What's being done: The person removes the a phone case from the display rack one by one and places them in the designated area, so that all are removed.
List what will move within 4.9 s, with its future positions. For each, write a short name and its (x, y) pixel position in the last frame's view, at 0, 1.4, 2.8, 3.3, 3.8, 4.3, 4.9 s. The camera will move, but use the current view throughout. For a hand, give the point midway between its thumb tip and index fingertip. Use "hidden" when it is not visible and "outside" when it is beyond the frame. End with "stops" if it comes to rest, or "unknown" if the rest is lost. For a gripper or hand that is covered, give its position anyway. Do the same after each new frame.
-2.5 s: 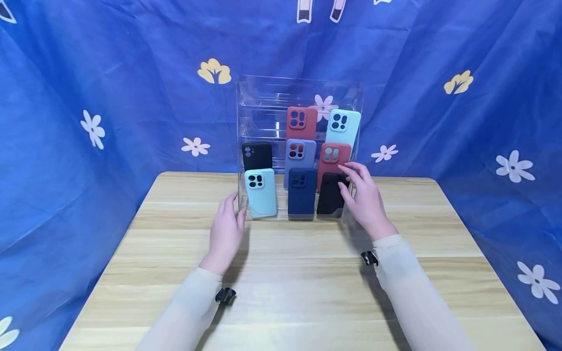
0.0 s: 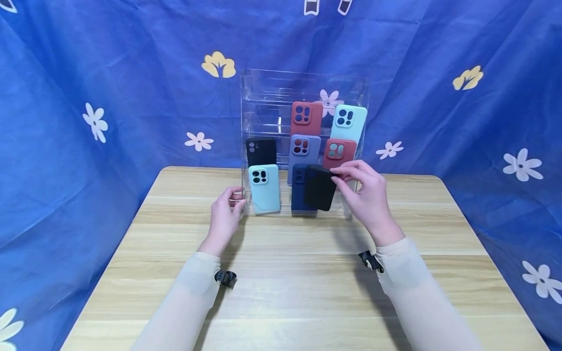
black phone case: (320, 188) (266, 242) (263, 250) stops
right hand: (317, 174) (260, 214) (258, 224) (269, 209) (290, 184) (299, 170) (303, 169)

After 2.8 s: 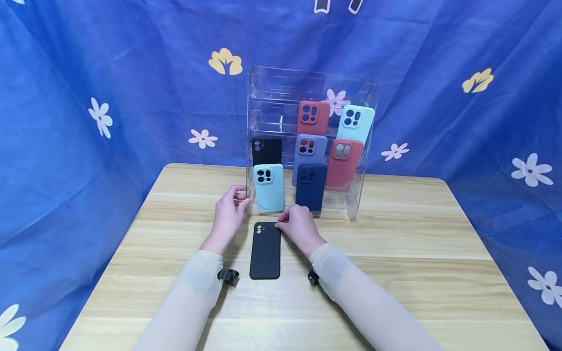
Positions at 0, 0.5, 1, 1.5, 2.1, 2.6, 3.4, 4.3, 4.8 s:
navy blue phone case: (310, 187) (310, 187) (310, 187) (310, 187) (311, 189) (311, 189) (310, 189) (302, 222) (300, 240)
right hand: (262, 223) (273, 208) (295, 184) (305, 170) (308, 170) (309, 171) (304, 174) (297, 196) (295, 211)

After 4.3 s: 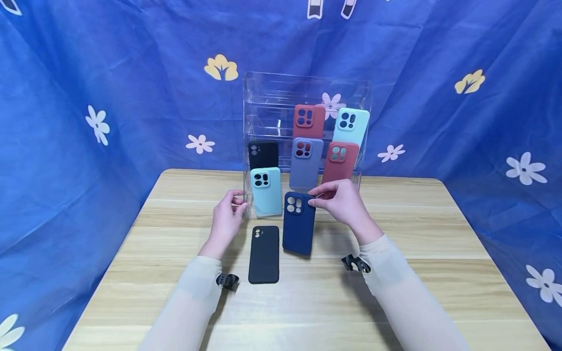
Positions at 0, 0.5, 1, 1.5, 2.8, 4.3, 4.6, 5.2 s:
navy blue phone case: (299, 224) (298, 243) (296, 251) (296, 252) stops
mint green phone case: (266, 192) (266, 192) (266, 192) (266, 192) (266, 192) (268, 193) (269, 192) (279, 189)
right hand: (294, 199) (292, 213) (287, 221) (287, 223) (281, 208) (262, 173) (264, 175) (273, 172)

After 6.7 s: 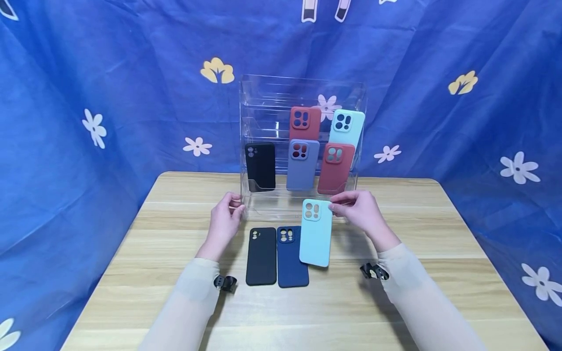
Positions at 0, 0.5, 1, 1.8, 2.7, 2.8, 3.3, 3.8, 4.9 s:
mint green phone case: (316, 233) (321, 246) (323, 253) stops
right hand: (315, 204) (319, 215) (317, 223) (319, 227) (326, 196) (330, 187) (336, 159) (336, 146) (339, 152)

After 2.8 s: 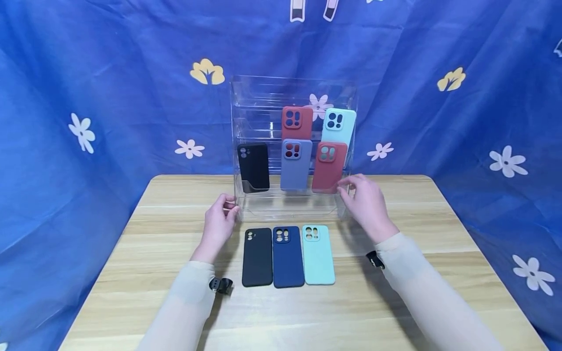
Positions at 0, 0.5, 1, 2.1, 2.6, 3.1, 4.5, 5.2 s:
dusty red phone case: (329, 168) (329, 168) (329, 168) (332, 169) (335, 161) (340, 166) (349, 246) (347, 251)
right hand: (324, 186) (328, 158) (329, 145) (332, 150) (337, 143) (347, 142) (343, 217) (339, 224)

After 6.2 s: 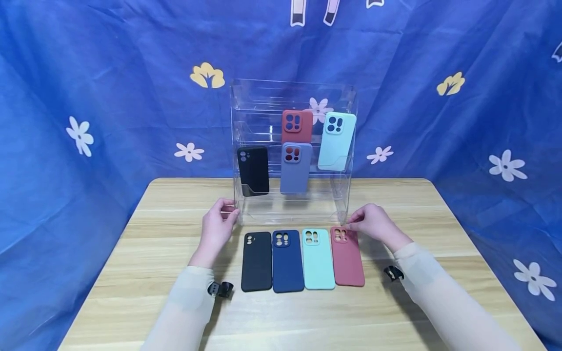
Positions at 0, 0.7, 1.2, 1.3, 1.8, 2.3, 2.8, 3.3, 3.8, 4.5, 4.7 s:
lavender phone case: (296, 169) (296, 169) (296, 168) (295, 169) (303, 169) (312, 168) (325, 170) (342, 180) (364, 193) (380, 238) (378, 243)
right hand: (333, 226) (304, 159) (293, 148) (292, 148) (300, 151) (314, 152) (333, 150) (352, 159) (371, 171) (377, 211) (374, 217)

